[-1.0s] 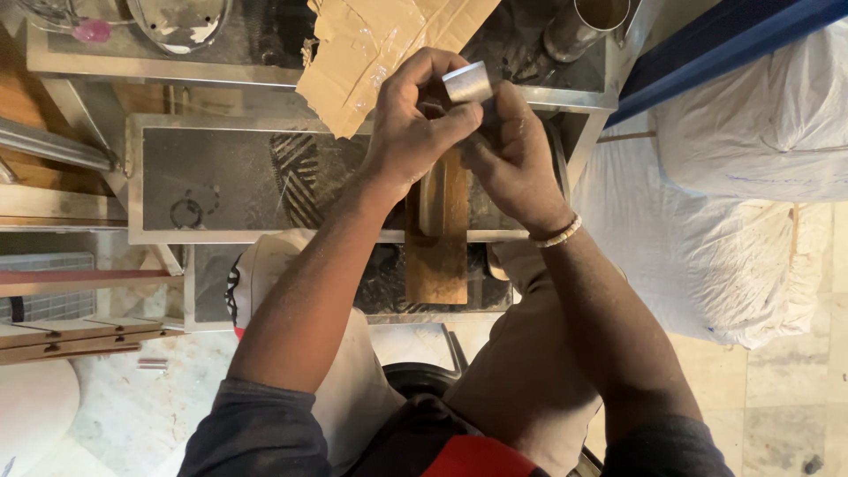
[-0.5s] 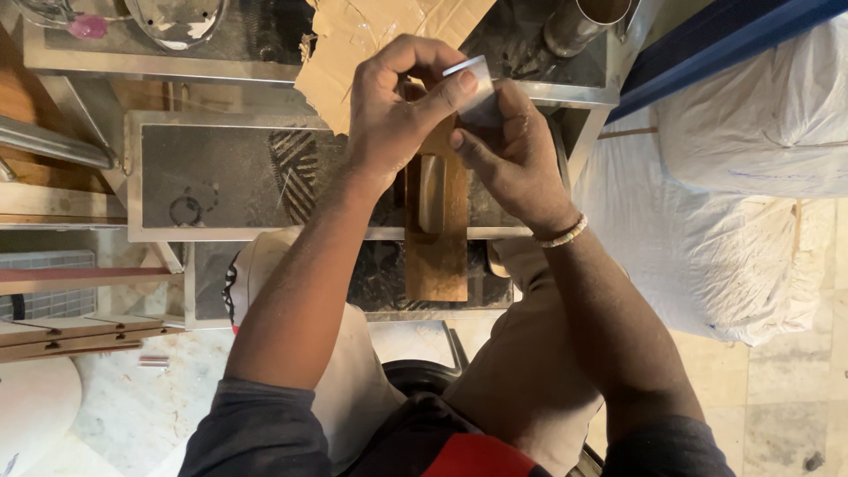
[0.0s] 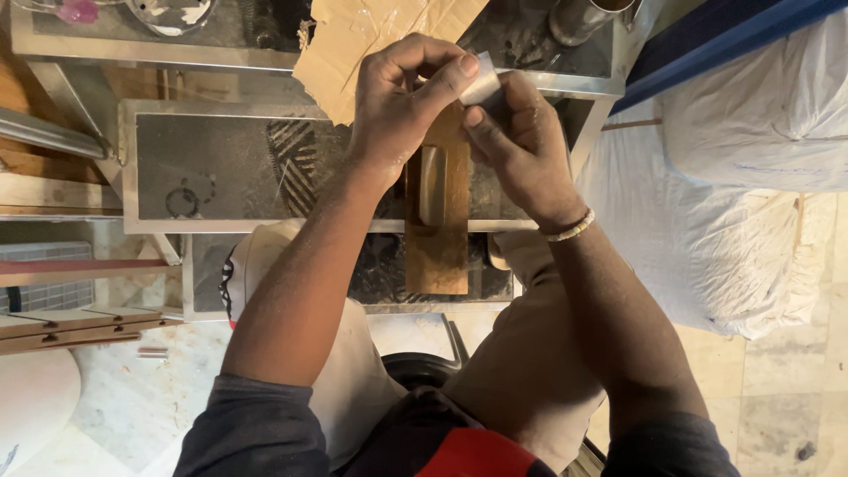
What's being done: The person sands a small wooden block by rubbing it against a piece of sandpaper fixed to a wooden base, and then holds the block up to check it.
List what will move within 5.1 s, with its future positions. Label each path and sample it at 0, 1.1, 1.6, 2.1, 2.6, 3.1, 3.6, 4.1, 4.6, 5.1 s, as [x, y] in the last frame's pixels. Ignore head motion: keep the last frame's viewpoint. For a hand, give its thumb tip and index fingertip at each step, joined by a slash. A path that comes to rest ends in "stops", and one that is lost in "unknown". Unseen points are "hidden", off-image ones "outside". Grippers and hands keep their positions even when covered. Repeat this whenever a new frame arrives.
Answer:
small gray sandpaper strip: [480, 82] [481, 72] [488, 74] [475, 93] [553, 20] outside outside [480, 160] [443, 176] [439, 183]
left hand: [470, 68]/[469, 70] [483, 87]/[466, 84] [466, 69]/[461, 76] [466, 63]/[468, 79] [473, 52]/[471, 61] [501, 55]/[497, 62] [488, 63]/[484, 68] [458, 97]/[451, 96] [429, 187]/[428, 172] [438, 233]/[429, 184]
right hand: [469, 113]/[473, 102] [472, 109]/[478, 97] [466, 116]/[477, 85] [454, 128]/[467, 97] [561, 54]/[563, 37] outside outside [500, 147]/[496, 141] [448, 184]/[441, 176] [447, 197]/[438, 183]

